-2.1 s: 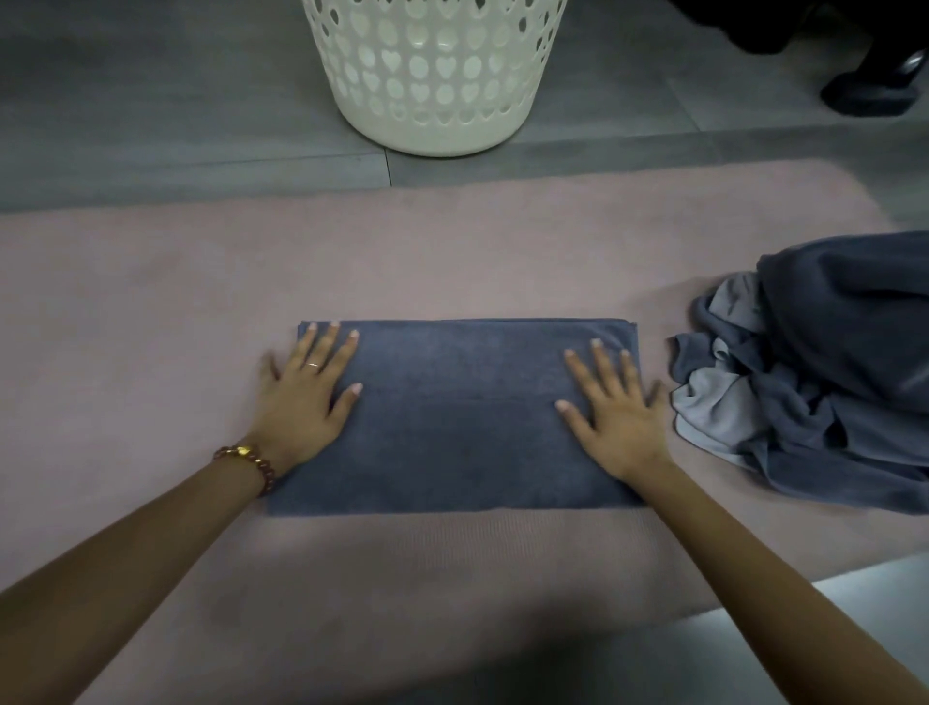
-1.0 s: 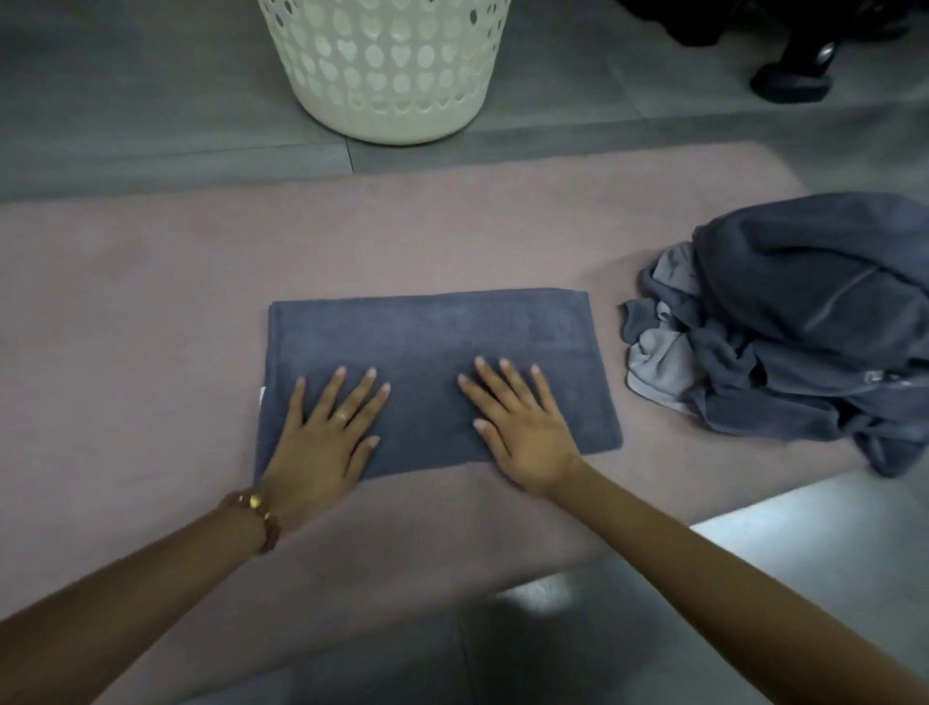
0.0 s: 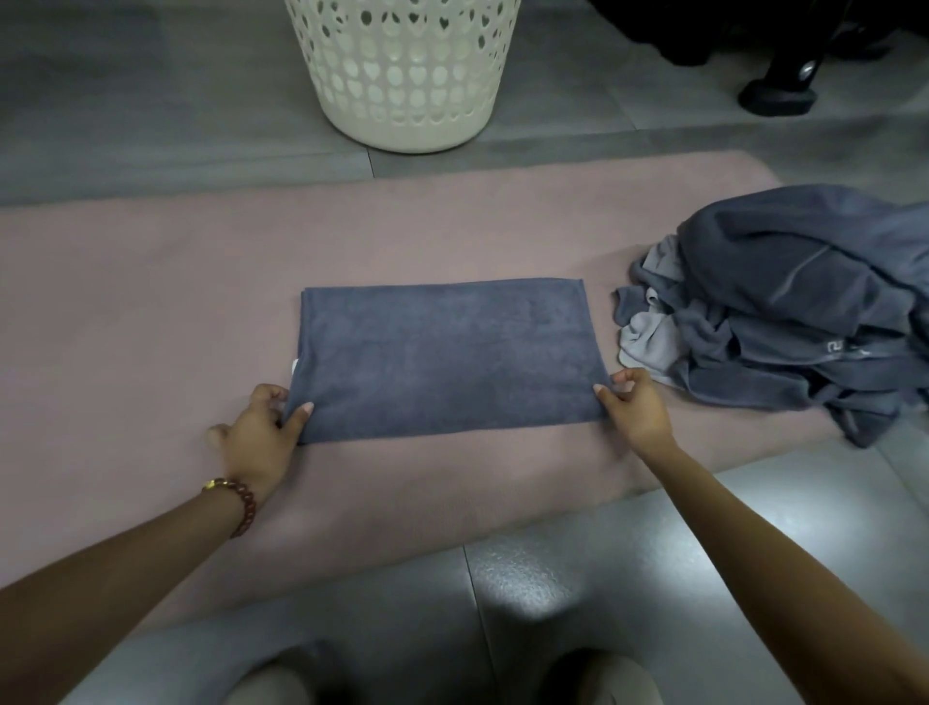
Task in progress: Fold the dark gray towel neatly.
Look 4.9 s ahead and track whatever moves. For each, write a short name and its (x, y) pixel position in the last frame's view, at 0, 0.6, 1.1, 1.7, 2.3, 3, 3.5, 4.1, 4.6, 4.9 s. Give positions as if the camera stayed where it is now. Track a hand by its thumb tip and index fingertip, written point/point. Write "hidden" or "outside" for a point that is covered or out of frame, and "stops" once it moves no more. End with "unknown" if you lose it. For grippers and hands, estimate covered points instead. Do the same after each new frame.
dark gray towel: (447, 358) (445, 356) (443, 357) (378, 315) (353, 346) (356, 343) (351, 343) (340, 348) (158, 246) outside
left hand: (306, 398)/(287, 398) (381, 447)/(398, 403) (328, 437)/(324, 398) (270, 318)/(315, 343) (308, 360)/(308, 327) (349, 347)/(335, 306) (330, 389)/(292, 330) (334, 392)/(320, 332) (171, 281)/(161, 217) outside
right hand: (596, 385)/(615, 384) (501, 431)/(498, 392) (573, 399)/(586, 410) (331, 360)/(336, 347) (402, 431)/(384, 379) (383, 335)/(392, 281) (424, 367)/(425, 323) (403, 375)/(402, 324) (299, 283)/(296, 217) (55, 212)/(66, 149)

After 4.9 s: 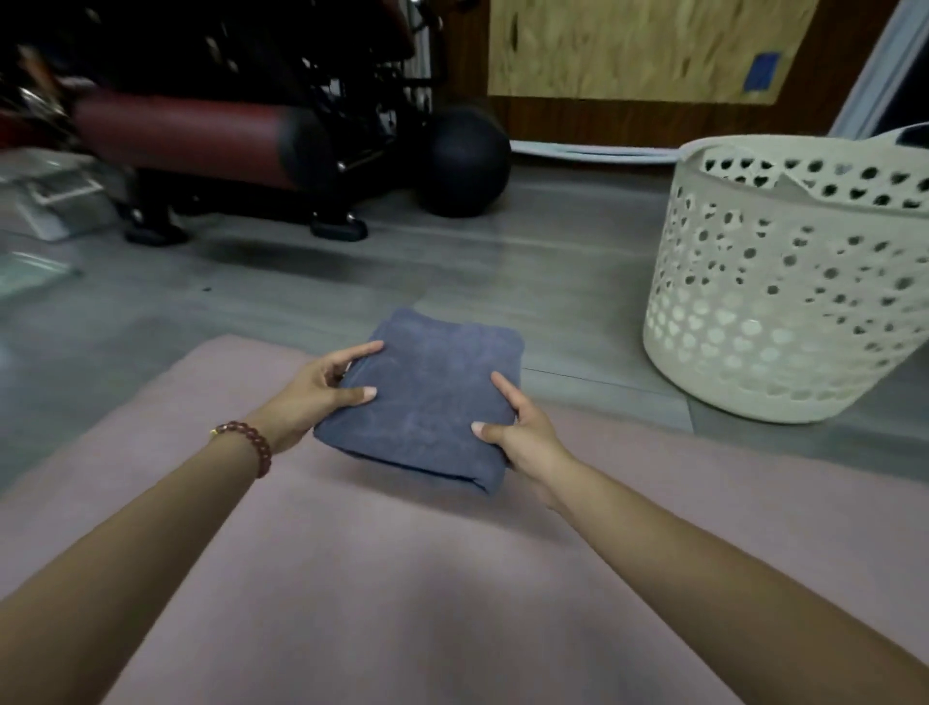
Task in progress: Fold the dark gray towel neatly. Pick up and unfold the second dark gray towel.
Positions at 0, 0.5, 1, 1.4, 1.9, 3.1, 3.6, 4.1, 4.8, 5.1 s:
dark gray towel: (427, 398) (384, 437) (477, 495) stops
left hand: (376, 398)/(383, 351) (364, 496)/(350, 452) (821, 637)/(829, 654) outside outside outside/(730, 637) outside outside (819, 487)/(849, 514) (805, 317)/(850, 343)
right hand: (469, 431)/(490, 377) (444, 553)/(416, 499) outside unknown

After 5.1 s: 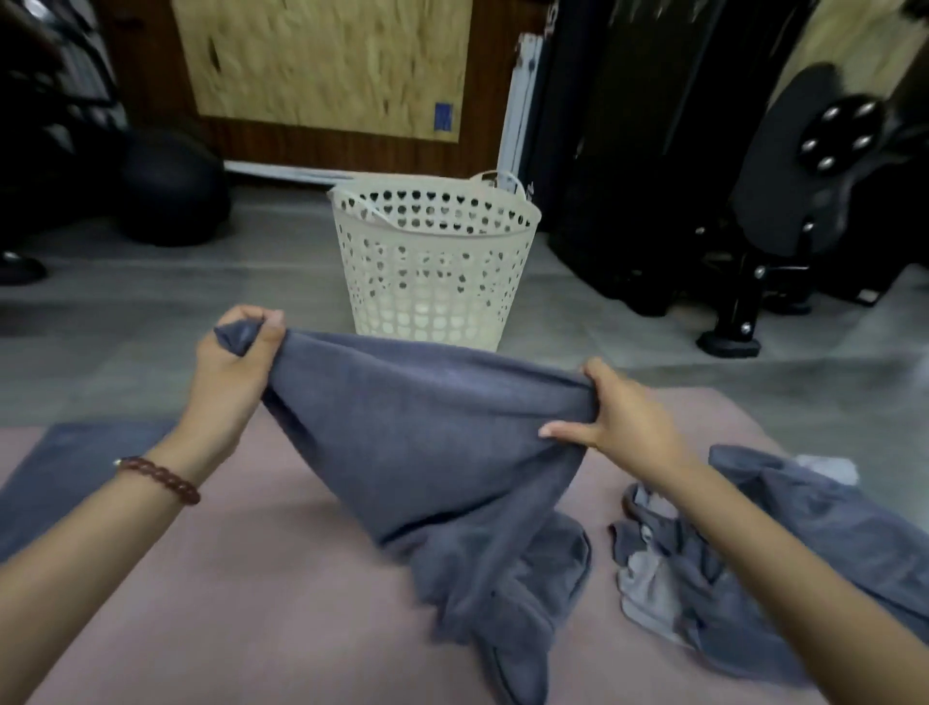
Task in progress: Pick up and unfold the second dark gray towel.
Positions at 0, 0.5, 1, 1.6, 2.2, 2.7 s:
dark gray towel with white logo: (450, 465) (546, 57) outside outside outside outside
left hand: (276, 313)/(279, 325) outside unknown
right hand: (541, 419)/(579, 398) outside outside outside outside outside

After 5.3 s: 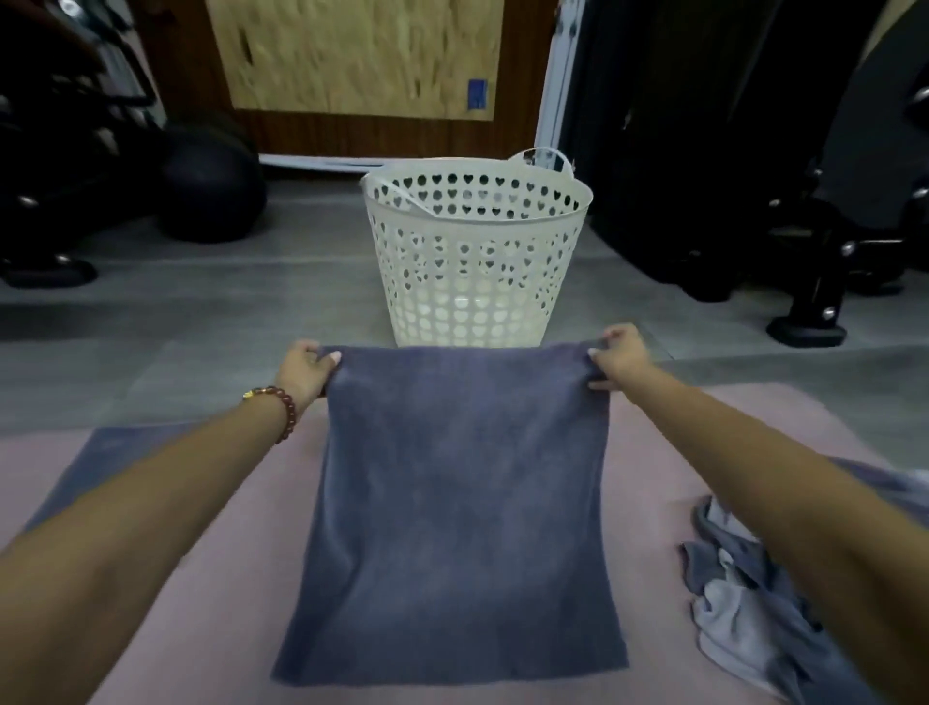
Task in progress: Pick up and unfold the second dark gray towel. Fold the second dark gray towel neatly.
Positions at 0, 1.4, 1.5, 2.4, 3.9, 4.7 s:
dark gray towel with white logo: (462, 516) (474, 669) (472, 671) (474, 630) (475, 575) (475, 698)
right hand: (586, 347)/(596, 334) outside (642, 662)/(637, 651) (585, 459)/(586, 462) (550, 467)/(557, 464) outside/(657, 701)

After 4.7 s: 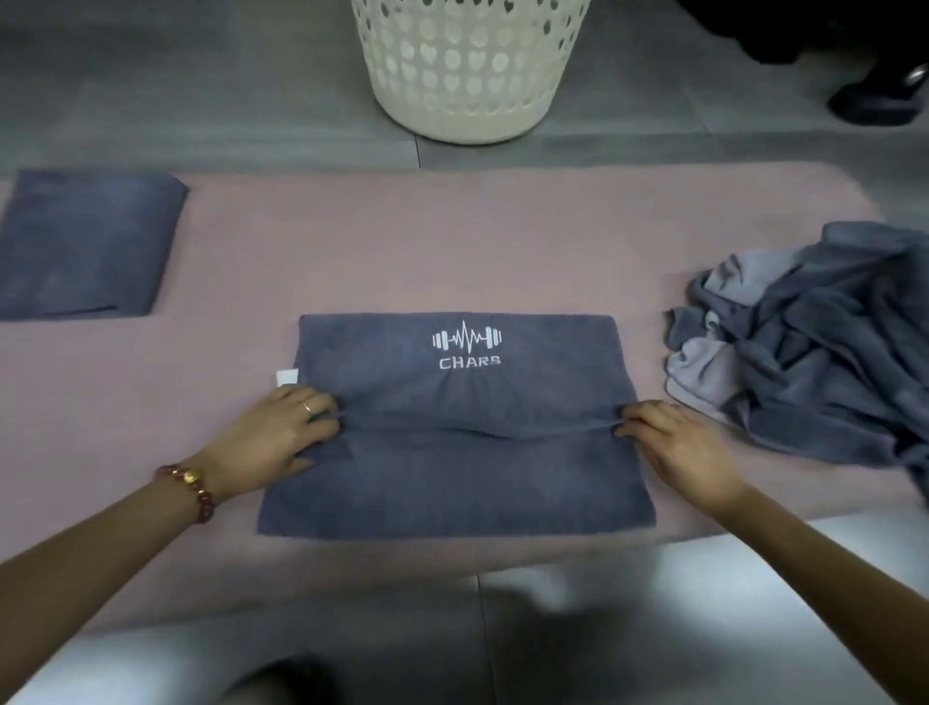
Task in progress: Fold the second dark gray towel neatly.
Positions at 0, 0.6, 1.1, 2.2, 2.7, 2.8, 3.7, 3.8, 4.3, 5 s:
dark gray towel with white logo: (459, 424) (461, 438) (462, 440) outside (498, 162) (486, 252) (474, 334) (473, 334) (474, 335) (478, 391)
left hand: (316, 457)/(329, 431) (282, 450)/(288, 451) (295, 482)/(290, 474) outside (250, 168)/(251, 150) (285, 287)/(292, 273) (314, 427)/(304, 421) (305, 429)/(291, 420) (308, 401)/(292, 412) (305, 498)/(334, 472)
right hand: (638, 436)/(625, 432) (645, 444)/(643, 442) (645, 455)/(644, 454) outside (757, 236)/(742, 234) (694, 351)/(674, 339) (620, 446)/(638, 443) (615, 440)/(638, 438) (619, 431)/(637, 445) (654, 519)/(635, 479)

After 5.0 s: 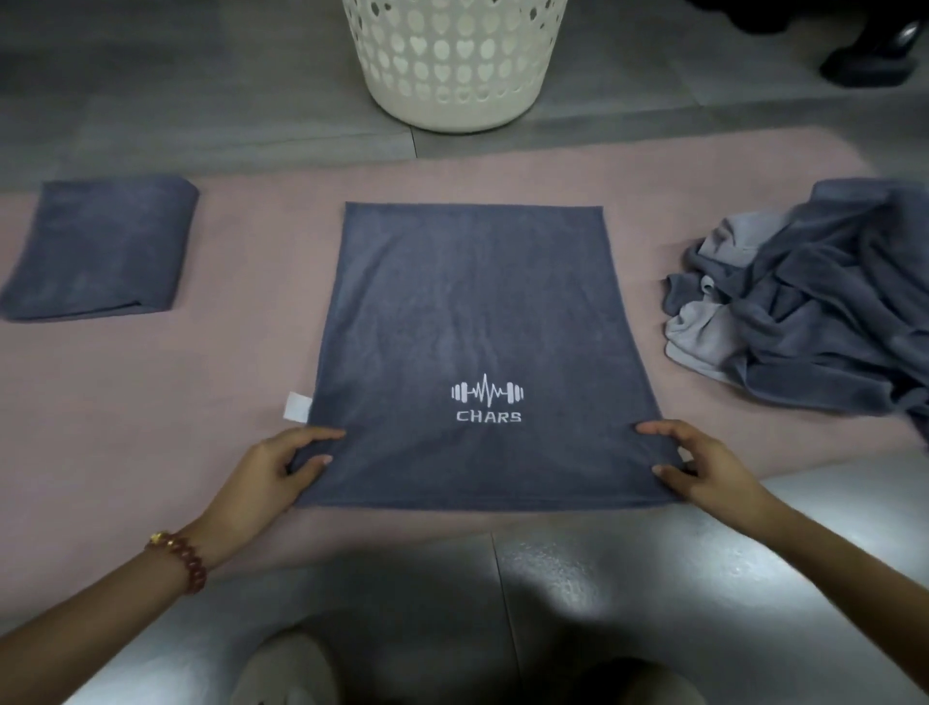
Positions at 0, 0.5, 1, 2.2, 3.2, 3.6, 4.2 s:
dark gray towel with white logo: (479, 356) (478, 362) (480, 362) (478, 367) (480, 375) (509, 108) (487, 316)
left hand: (324, 463)/(349, 435) (438, 431)/(440, 385) (413, 382)/(398, 338) (397, 363)/(402, 328) (343, 318)/(350, 297) (272, 57)/(284, 29) (331, 371)/(317, 359)
right hand: (654, 469)/(633, 432) (506, 433)/(502, 386) (561, 369)/(575, 327) (577, 378)/(576, 348) (623, 330)/(602, 299) (745, 93)/(745, 28) (649, 387)/(643, 374)

